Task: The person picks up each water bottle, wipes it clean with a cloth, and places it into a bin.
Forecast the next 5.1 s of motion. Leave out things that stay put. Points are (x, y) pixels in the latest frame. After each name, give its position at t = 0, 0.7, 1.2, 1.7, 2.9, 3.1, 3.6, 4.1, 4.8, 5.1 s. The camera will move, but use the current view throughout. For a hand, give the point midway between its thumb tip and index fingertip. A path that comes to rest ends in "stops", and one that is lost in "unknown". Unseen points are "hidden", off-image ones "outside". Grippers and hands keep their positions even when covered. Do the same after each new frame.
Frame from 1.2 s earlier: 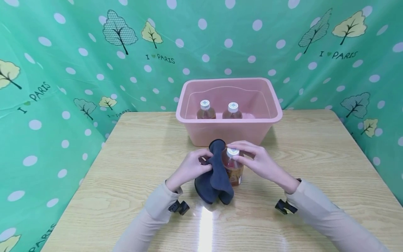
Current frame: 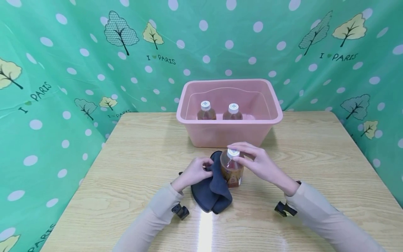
dark gray cloth: (212, 186) (214, 181) (215, 176) (215, 179) (210, 183) (209, 183) (207, 182) (207, 180) (210, 176) (212, 176)
left hand: (211, 171) (211, 168) (211, 162) (211, 166) (207, 170) (205, 170) (204, 170) (203, 168) (205, 163) (209, 163)

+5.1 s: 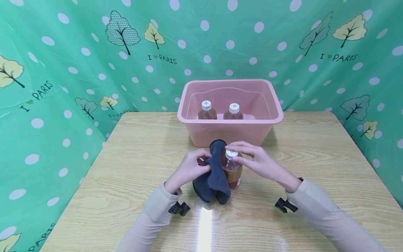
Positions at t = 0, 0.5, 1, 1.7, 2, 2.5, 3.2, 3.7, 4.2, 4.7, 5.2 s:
dark gray cloth: (213, 176) (212, 182) (210, 188) (211, 184) (213, 178) (213, 177) (210, 187) (210, 187) (212, 179) (212, 176) (211, 183)
left hand: (209, 163) (210, 168) (210, 172) (209, 171) (209, 166) (210, 164) (210, 172) (211, 172) (210, 166) (210, 164) (210, 168)

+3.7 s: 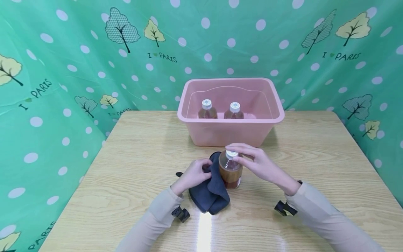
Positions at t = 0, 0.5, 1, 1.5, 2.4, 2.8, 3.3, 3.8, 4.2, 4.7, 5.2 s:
dark gray cloth: (210, 187) (212, 179) (213, 176) (211, 182) (209, 187) (206, 185) (206, 184) (206, 183) (206, 182) (209, 178) (213, 175)
left hand: (211, 172) (210, 165) (210, 163) (210, 168) (209, 171) (204, 170) (203, 170) (204, 169) (204, 168) (204, 165) (208, 162)

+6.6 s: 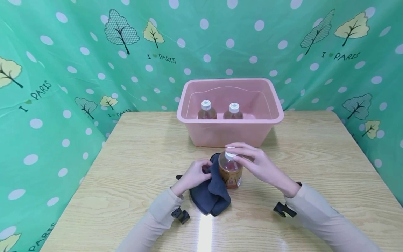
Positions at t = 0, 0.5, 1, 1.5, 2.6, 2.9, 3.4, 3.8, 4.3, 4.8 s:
dark gray cloth: (211, 188) (211, 186) (214, 177) (214, 179) (211, 189) (211, 186) (213, 179) (213, 177) (213, 182) (210, 188)
left hand: (211, 172) (210, 170) (209, 163) (210, 165) (211, 173) (210, 171) (209, 165) (209, 164) (210, 168) (210, 172)

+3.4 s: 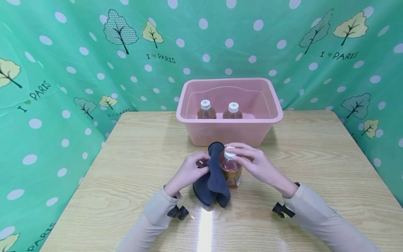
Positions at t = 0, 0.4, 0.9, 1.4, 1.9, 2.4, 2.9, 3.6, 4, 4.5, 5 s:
tea bottle with white cap: (230, 169) (231, 168) (230, 168) (229, 168) (229, 169) (230, 169) (235, 163) (246, 136) (255, 118) (264, 91) (264, 85)
dark gray cloth: (212, 178) (212, 177) (212, 181) (210, 188) (210, 188) (205, 185) (197, 183) (187, 181) (182, 179) (177, 178) (174, 177)
left hand: (208, 165) (209, 163) (209, 168) (210, 171) (209, 172) (202, 171) (192, 170) (181, 170) (174, 169) (169, 168) (166, 167)
right hand: (228, 156) (228, 156) (228, 156) (227, 156) (227, 156) (229, 157) (235, 147) (250, 112) (261, 88) (275, 52) (270, 51)

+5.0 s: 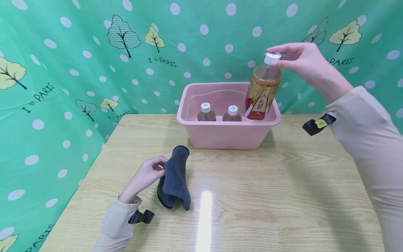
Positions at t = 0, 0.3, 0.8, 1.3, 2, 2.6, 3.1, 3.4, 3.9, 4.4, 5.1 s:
tea bottle with white cap: (263, 89) (261, 95) (259, 105) (258, 111) (256, 114) stops
dark gray cloth: (174, 178) (174, 178) (174, 179) (175, 180) (177, 181) (178, 182) (180, 184) (182, 184) (188, 186) (195, 188) (203, 190)
left hand: (166, 169) (166, 169) (167, 169) (168, 170) (170, 171) (172, 172) (175, 172) (178, 172) (186, 173) (197, 172) (209, 176)
right hand: (269, 57) (264, 64) (259, 79) (255, 93) (255, 104) (254, 110) (255, 109) (255, 108) (260, 100) (269, 105) (275, 128)

